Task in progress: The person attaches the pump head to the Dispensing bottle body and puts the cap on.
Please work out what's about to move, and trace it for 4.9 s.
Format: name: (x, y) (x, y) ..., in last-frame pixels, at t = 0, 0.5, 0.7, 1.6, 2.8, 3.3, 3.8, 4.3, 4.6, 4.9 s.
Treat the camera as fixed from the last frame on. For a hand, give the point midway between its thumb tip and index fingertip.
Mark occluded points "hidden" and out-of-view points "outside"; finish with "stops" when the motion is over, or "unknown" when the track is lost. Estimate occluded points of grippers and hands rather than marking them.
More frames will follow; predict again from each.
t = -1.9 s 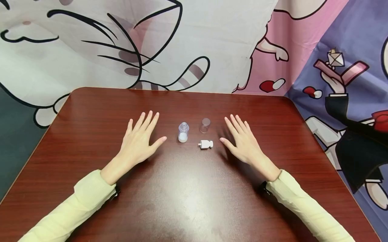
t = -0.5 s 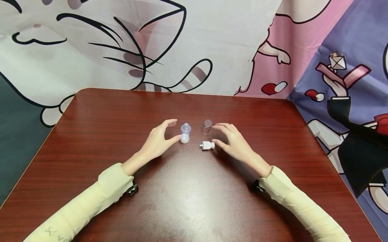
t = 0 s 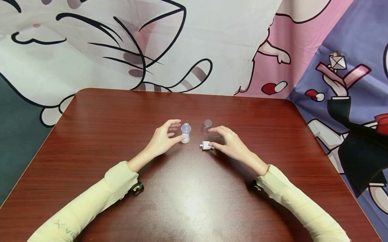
white pump head: (207, 145) (207, 145) (207, 145) (208, 145) (208, 145) (208, 144) (207, 142) (206, 141) (206, 139) (206, 137)
right hand: (208, 138) (207, 141) (207, 142) (206, 145) (206, 147) (206, 146) (204, 144) (203, 142) (204, 141) (204, 139)

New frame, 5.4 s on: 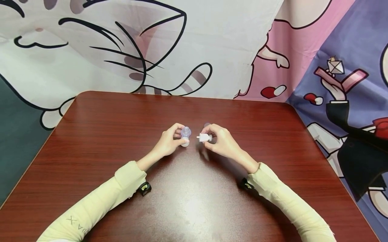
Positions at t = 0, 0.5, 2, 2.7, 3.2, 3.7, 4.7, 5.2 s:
white pump head: (205, 138) (205, 137) (202, 133) (201, 131) (199, 130) (197, 129) (195, 129) (194, 128)
right hand: (203, 139) (203, 138) (199, 134) (198, 132) (196, 130) (195, 130) (192, 131) (191, 130)

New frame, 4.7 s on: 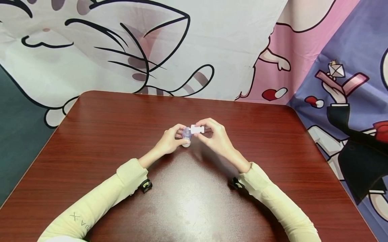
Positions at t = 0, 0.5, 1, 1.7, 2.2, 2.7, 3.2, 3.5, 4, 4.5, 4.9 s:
white pump head: (197, 129) (195, 129) (194, 129) (191, 127) (189, 127) stops
right hand: (194, 131) (193, 130) (191, 130) (190, 127) (188, 127) (186, 126) (186, 127) (186, 127) (187, 126) (185, 126) (183, 127)

